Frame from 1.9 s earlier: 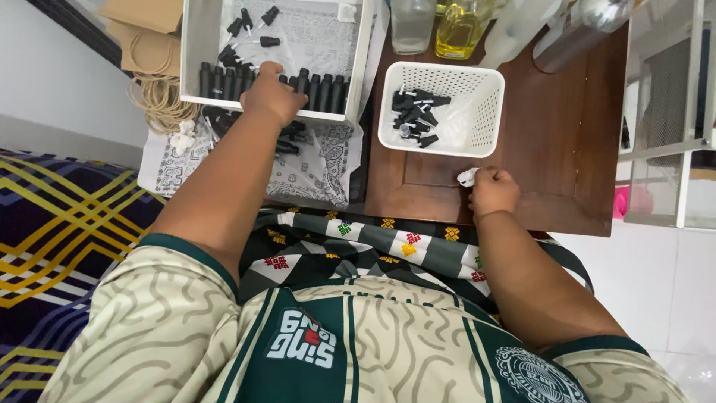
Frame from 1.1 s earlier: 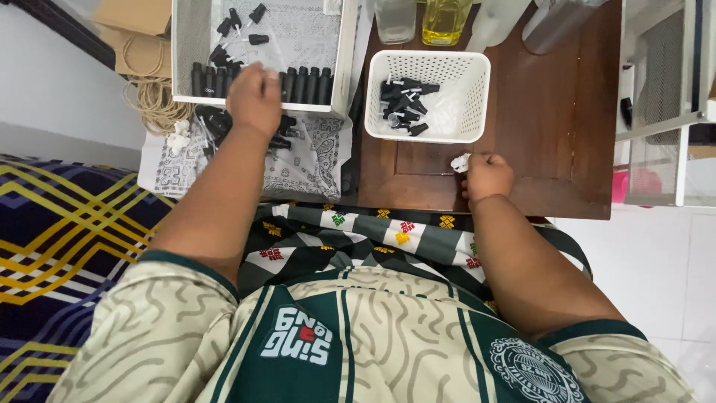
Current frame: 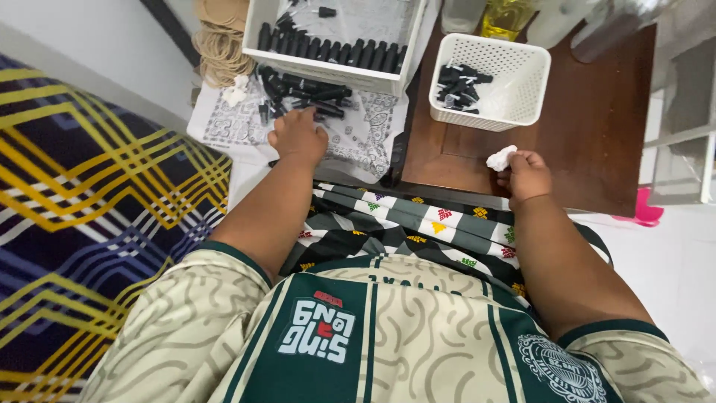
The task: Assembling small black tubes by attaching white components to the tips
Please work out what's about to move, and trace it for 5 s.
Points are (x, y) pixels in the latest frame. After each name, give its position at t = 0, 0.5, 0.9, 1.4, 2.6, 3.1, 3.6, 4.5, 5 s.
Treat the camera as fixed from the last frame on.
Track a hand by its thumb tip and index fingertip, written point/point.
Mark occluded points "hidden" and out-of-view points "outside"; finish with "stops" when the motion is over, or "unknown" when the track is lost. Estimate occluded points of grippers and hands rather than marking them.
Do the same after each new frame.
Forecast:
crumpled white tissue: (500, 159) (512, 168) (517, 178) (519, 167) (441, 157) (417, 185) (530, 131) (418, 218) (427, 215)
black spray pump head: hidden hidden hidden hidden (399, 189) hidden hidden (383, 197) hidden
thin white dip tube: hidden hidden hidden hidden (427, 158) (433, 154) (561, 106) (419, 200) (414, 181)
left hand: (319, 128)/(313, 111) (332, 126)/(318, 103) (337, 128)/(313, 109) (330, 124)/(313, 121) (405, 166)/(413, 187) (411, 196)/(411, 210) (419, 212)/(420, 222) (407, 193)/(403, 205) (411, 217)/(411, 232)
right hand: (511, 155)/(511, 154) (517, 162)/(523, 162) (523, 173)/(528, 173) (522, 164)/(528, 164) (452, 138)/(448, 144) (417, 191)/(413, 179) (525, 133)/(529, 133) (420, 219)/(416, 216) (423, 220)/(425, 220)

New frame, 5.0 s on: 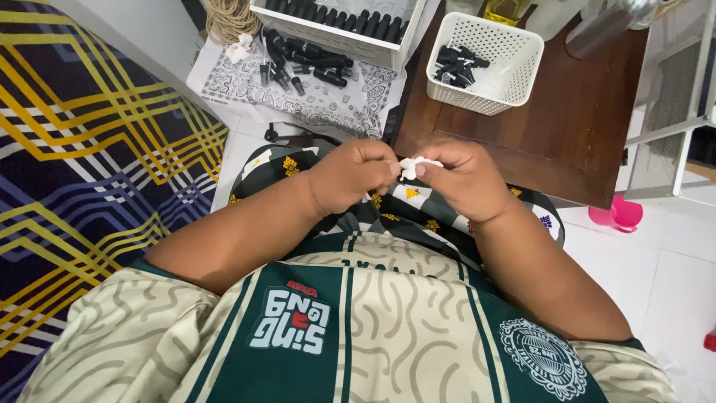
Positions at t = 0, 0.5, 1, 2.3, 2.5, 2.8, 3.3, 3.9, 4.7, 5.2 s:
crumpled white tissue: (414, 167) (444, 134) (411, 155) (412, 180) (408, 182) (406, 186) (408, 186) (429, 168) (423, 133) (420, 114)
black spray pump head: hidden hidden hidden (383, 167) (380, 165) (380, 175) (374, 159) (364, 162) (367, 146) (395, 144)
thin white dip tube: (405, 133) (401, 113) (435, 140) hidden hidden hidden (391, 176) (393, 161) hidden hidden
left hand: (399, 167)/(397, 181) (368, 130)/(369, 147) (409, 170)/(408, 183) (399, 160)/(393, 176) (393, 158)/(386, 172) (394, 175)/(387, 180) (382, 170)/(375, 175) (372, 154)/(372, 159) (371, 132)/(382, 131) (391, 146)/(404, 137)
right hand: (410, 171)/(411, 172) (447, 133)/(443, 131) (409, 153)/(406, 160) (401, 181)/(404, 178) (397, 182)/(401, 178) (395, 190)/(401, 186) (402, 191)/(405, 185) (421, 172)/(419, 171) (508, 98)/(509, 102) (422, 119)/(420, 109)

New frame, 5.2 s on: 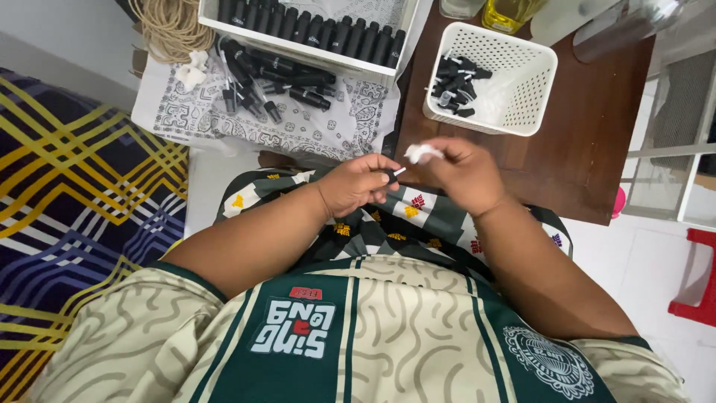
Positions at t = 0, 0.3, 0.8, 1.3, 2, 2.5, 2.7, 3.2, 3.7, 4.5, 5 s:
crumpled white tissue: (421, 152) (395, 181) (382, 177) (383, 187) (388, 173) (390, 181) (392, 185) (421, 212) (450, 204) (500, 190) (467, 224)
black spray pump head: (390, 176) (382, 181) (368, 179) (370, 174) (371, 172) (379, 170) (382, 168) (401, 197) (435, 210) (400, 175) (455, 213)
small clear plastic cap: hidden hidden hidden (359, 171) (359, 171) (371, 159) (374, 156) hidden hidden (509, 178) (460, 222)
left hand: (387, 181)/(400, 167) (386, 189)/(389, 176) (371, 181)/(371, 172) (374, 190)/(373, 165) (373, 182)/(370, 165) (378, 174)/(383, 159) (380, 167)/(387, 159) (407, 207)/(407, 188) (448, 225)/(432, 212) (402, 174)/(411, 167) (477, 222)/(483, 198)
right hand: (423, 158)/(421, 146) (403, 182)/(397, 172) (379, 185)/(375, 170) (378, 190)/(372, 179) (380, 176)/(383, 176) (389, 181)/(385, 178) (390, 185)/(391, 179) (415, 188)/(417, 206) (437, 195)/(439, 214) (522, 164)/(505, 187) (477, 212)/(460, 212)

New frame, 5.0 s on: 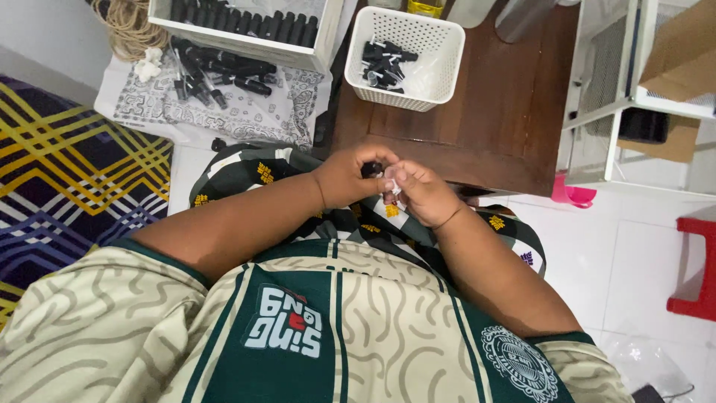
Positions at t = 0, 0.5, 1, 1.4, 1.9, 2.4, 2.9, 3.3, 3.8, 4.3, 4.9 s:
crumpled white tissue: (393, 187) (399, 158) (413, 186) (380, 207) (343, 217) (338, 210) (342, 212) (341, 218) (341, 209) (343, 204) (340, 211)
black spray pump head: (370, 169) (321, 129) (322, 201) (317, 215) (300, 206) (300, 199) (301, 196) (304, 205) (301, 209) (294, 186) (296, 206)
small clear plastic cap: (386, 185) (344, 133) (357, 214) (337, 219) (320, 211) (323, 204) (329, 202) (325, 208) (323, 209) (328, 196) (325, 208)
left hand: (391, 176)/(396, 155) (351, 132)/(355, 129) (363, 231)/(369, 209) (353, 233)/(353, 213) (335, 226)/(335, 206) (327, 216)/(330, 197) (329, 206)/(336, 199) (335, 213)/(337, 198) (334, 219)/(335, 194) (319, 194)/(328, 183) (329, 212)/(332, 188)
right hand: (399, 173)/(388, 176) (415, 174)/(402, 141) (412, 207)/(416, 167) (370, 226)/(374, 194) (333, 224)/(340, 205) (336, 214)/(334, 199) (341, 211)/(335, 199) (336, 215)/(334, 207) (343, 219)/(343, 194) (344, 207)/(347, 193) (345, 213)/(344, 193)

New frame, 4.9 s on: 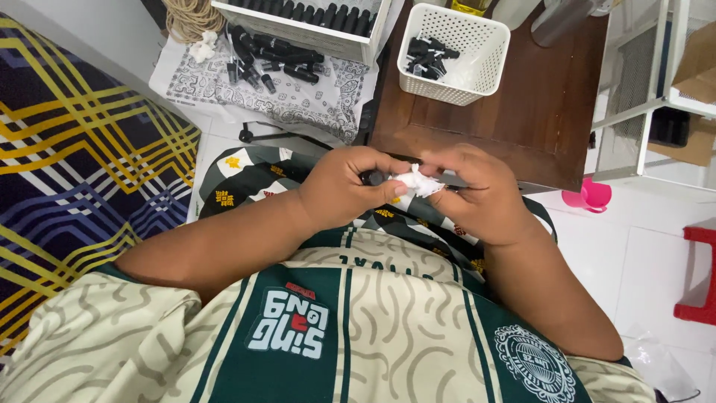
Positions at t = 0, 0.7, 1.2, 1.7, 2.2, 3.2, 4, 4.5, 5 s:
crumpled white tissue: (418, 181) (419, 182) (418, 183) (413, 178) (414, 184) (423, 179) (469, 130) (464, 130) (447, 141)
black spray pump head: (373, 177) (369, 171) (367, 173) (368, 161) (378, 191) (380, 195) (365, 95) (424, 38) (417, 110)
small clear plastic cap: (401, 179) (401, 178) (405, 181) (402, 173) (401, 181) (410, 178) (394, 105) hidden hidden
left hand: (407, 182)/(407, 161) (406, 178)/(407, 160) (399, 178)/(401, 167) (398, 161)/(398, 176) (410, 187)/(415, 163) (409, 187)/(415, 171) (388, 95)/(387, 104) (454, 33)/(443, 45) (441, 111)/(436, 118)
right hand: (423, 184)/(424, 164) (426, 183)/(429, 175) (424, 184)/(426, 184) (420, 181)/(423, 180) (416, 182)/(422, 182) (424, 182)/(424, 176) (470, 141)/(472, 144) (469, 137)/(475, 137) (449, 150)/(460, 144)

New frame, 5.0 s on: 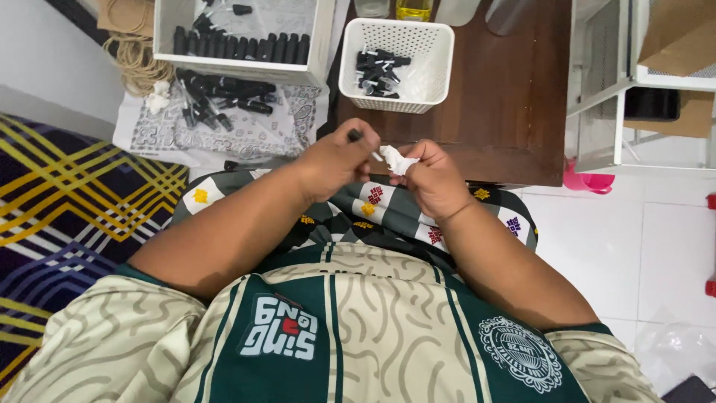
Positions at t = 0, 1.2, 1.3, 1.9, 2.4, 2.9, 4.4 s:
crumpled white tissue: (395, 160) (367, 199) (369, 201) (362, 193) (378, 177) (413, 148) (385, 148)
black spray pump head: (355, 135) (338, 190) (343, 192) (343, 186) (338, 174) (360, 103) (374, 128)
left hand: (378, 134)/(377, 140) (352, 191)/(350, 198) (351, 203)/(352, 188) (349, 196)/(354, 174) (335, 176)/(340, 169) (356, 109)/(359, 98) (386, 132)/(364, 148)
right hand: (398, 168)/(408, 162) (368, 204)/(370, 189) (364, 205)/(366, 201) (365, 196)/(361, 201) (380, 177)/(375, 177) (415, 149)/(412, 155) (380, 151)/(388, 142)

